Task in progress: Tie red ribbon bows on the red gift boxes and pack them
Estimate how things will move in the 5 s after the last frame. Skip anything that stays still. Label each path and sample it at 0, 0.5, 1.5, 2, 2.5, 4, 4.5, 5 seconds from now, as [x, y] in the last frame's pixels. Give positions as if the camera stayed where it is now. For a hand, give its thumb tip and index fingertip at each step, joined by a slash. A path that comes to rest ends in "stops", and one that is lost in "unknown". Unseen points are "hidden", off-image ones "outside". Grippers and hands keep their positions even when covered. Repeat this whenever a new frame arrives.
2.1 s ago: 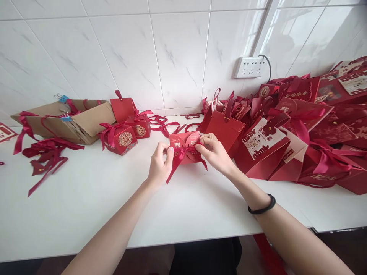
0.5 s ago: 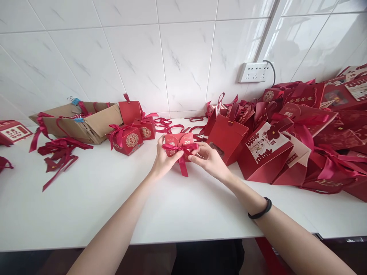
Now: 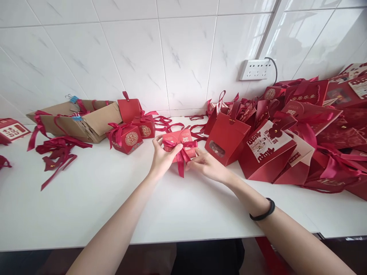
red gift box with printed lid and ribbon bow: [179, 146] [181, 147] [198, 157] hidden hidden hidden hidden hidden
left hand: [181, 144]/[165, 137] [182, 147]/[166, 138] [178, 151]/[182, 138] unknown
right hand: [188, 163]/[184, 171] [198, 153]/[199, 157] [206, 178]/[216, 130] unknown

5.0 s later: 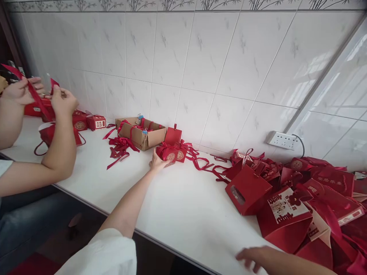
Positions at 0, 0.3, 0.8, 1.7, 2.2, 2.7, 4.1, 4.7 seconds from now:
red hexagonal gift box with gold emblem and bow: [166, 154] [200, 165] [221, 186] [216, 187] [215, 185] [216, 186] [211, 181] [209, 179]
left hand: [171, 160]/[156, 148] [200, 174]/[183, 160] [205, 169]/[207, 167] [216, 181]/[212, 167] [217, 183]/[210, 163] [213, 184]/[211, 163] [208, 173]/[207, 163] [215, 179]/[206, 167]

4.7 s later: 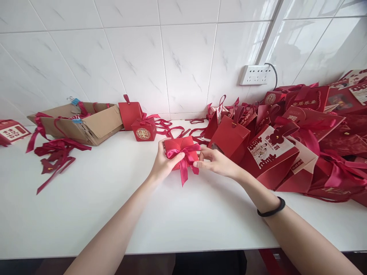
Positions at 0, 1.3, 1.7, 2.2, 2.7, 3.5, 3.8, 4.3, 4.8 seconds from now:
left hand: [185, 152]/[173, 141] [187, 155]/[175, 143] [187, 156]/[176, 143] [174, 147]/[165, 151] [171, 144]/[170, 152] [176, 148]/[173, 154] [174, 150]/[179, 151] [173, 148]/[170, 155] [169, 148]/[169, 151]
right hand: [193, 166]/[202, 169] [198, 162]/[206, 166] [196, 153]/[203, 160] [196, 151]/[202, 158] [196, 152]/[203, 158] [195, 153]/[201, 162] [196, 155]/[199, 163] [197, 152]/[203, 160] [197, 151]/[203, 160]

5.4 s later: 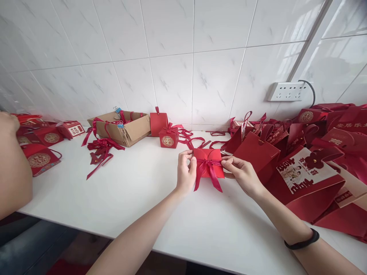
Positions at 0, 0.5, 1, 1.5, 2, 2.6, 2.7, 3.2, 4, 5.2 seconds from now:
red hexagonal gift box with gold emblem and bow: [208, 163] [207, 163] [207, 163] [211, 164] [208, 165] [210, 161] [211, 161] [211, 161] [210, 161] [223, 189]
left hand: [193, 157]/[194, 161] [197, 157]/[195, 162] [196, 157]/[194, 164] [199, 158]/[195, 164] [208, 169]/[208, 172] [201, 162]/[191, 155] [199, 159]/[193, 157] [213, 173]/[216, 175] [208, 170]/[210, 170] [201, 164]/[201, 164]
right hand: [222, 160]/[223, 169] [222, 160]/[222, 169] [221, 162]/[220, 168] [212, 182]/[220, 148] [211, 179]/[221, 148] [212, 177]/[228, 150] [212, 177]/[228, 149] [211, 178]/[228, 149] [212, 178]/[228, 150] [238, 207]/[234, 169]

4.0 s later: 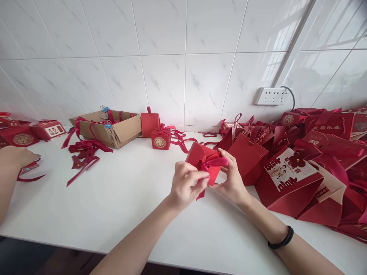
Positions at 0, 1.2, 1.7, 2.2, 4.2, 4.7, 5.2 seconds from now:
red hexagonal gift box with gold emblem and bow: [204, 163] [216, 191] outside hidden hidden hidden hidden
left hand: [202, 171]/[204, 172] [194, 166]/[194, 165] [203, 179]/[203, 179] unknown
right hand: [206, 180]/[222, 151] [232, 207]/[227, 169] unknown

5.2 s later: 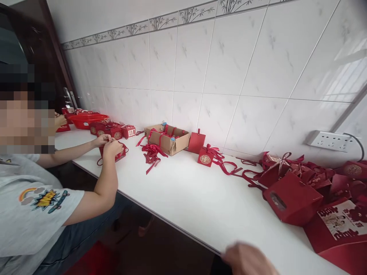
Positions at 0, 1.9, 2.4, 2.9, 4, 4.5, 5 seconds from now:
small red gift box with gold emblem and bow: [206, 157] [206, 171] [233, 207] [250, 211] [253, 200] [257, 205] [256, 206]
left hand: [127, 148]/[127, 144] [128, 148]/[127, 145] [133, 142]/[128, 150] [229, 179]/[232, 191] [242, 174]/[243, 181] [250, 186]/[250, 192] [254, 195]/[252, 187]
right hand: [225, 237]/[214, 233] [209, 168]/[209, 166] [239, 214]/[239, 200] [258, 224]/[253, 184] [277, 196]/[268, 200] [269, 193]/[273, 205] [268, 195]/[273, 208]

